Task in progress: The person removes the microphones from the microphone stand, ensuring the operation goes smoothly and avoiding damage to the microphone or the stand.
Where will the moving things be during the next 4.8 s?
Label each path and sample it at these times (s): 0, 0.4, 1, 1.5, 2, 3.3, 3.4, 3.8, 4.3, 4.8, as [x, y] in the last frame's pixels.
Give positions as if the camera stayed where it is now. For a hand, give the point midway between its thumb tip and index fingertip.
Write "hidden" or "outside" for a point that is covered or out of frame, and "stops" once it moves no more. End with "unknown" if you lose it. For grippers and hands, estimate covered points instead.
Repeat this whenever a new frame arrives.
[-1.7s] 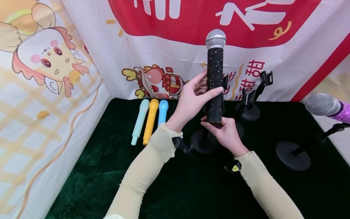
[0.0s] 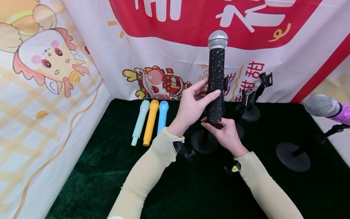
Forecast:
black glitter microphone: [216, 78] [216, 75] [218, 71] [217, 67] [218, 62] [218, 56] [217, 55] [217, 50] [202, 41] [198, 52]
left hand: [212, 83] [213, 81] [214, 76] [212, 72] [213, 67] [213, 59] [213, 59] [212, 56] [197, 47] [193, 58]

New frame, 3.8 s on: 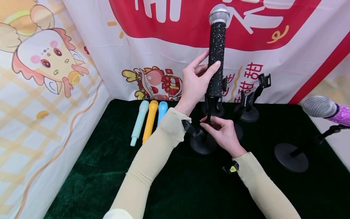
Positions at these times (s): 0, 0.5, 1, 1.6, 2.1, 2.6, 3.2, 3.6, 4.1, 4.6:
black glitter microphone: [217, 52] [201, 43] [198, 53] [190, 70] [182, 83] [176, 92] [165, 97] [155, 99] [140, 100] [128, 108]
left hand: [211, 57] [197, 48] [192, 59] [186, 78] [179, 89] [173, 97] [161, 101] [151, 103] [137, 105] [124, 110]

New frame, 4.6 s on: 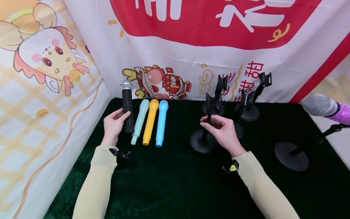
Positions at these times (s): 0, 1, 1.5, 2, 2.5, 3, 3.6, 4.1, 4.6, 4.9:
black glitter microphone: [128, 106] [130, 120] stops
left hand: [125, 109] [125, 120] [125, 119] [133, 107] [172, 106] [204, 107] [210, 108] [210, 108] stops
right hand: [200, 121] [199, 121] [200, 121] [199, 121] [200, 121] [200, 122] [201, 128] stops

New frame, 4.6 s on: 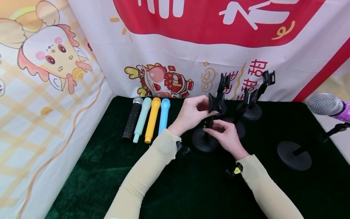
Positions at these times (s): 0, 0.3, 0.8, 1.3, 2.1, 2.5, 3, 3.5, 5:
black microphone stand: [209, 123] [209, 124] [210, 124] [210, 126] [209, 126] [210, 126] [209, 126] [200, 113] [191, 94]
left hand: [213, 108] [212, 109] [211, 112] [210, 115] [210, 116] [210, 121] [209, 124] [200, 110] [189, 89]
right hand: [203, 127] [203, 127] [203, 127] [204, 126] [205, 126] [215, 127] [238, 126] [256, 126] [312, 136]

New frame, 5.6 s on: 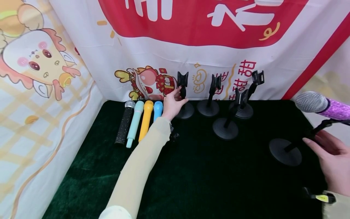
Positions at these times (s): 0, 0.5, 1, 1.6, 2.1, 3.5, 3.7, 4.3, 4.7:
purple glitter microphone: [339, 110] [339, 110] [335, 111] [321, 105] [284, 106] [198, 107] [201, 111] stops
black microphone stand: [305, 137] [305, 137] [305, 137] [286, 134] [257, 131] [194, 134] stops
left hand: [182, 92] [181, 94] [177, 98] [177, 97] [176, 97] [175, 97] [175, 97] [179, 97] [189, 99]
right hand: [309, 134] [301, 133] [299, 133] [281, 132] [252, 130] [189, 120] [188, 123] [199, 127] [192, 130]

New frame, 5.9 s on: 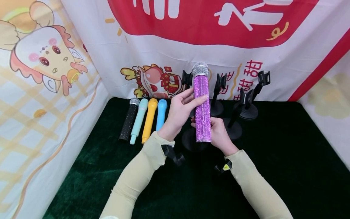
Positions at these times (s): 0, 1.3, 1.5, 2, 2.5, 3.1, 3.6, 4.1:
purple glitter microphone: [202, 103] [200, 95] stops
left hand: [200, 91] [198, 83] [198, 82] [198, 85] [196, 91] stops

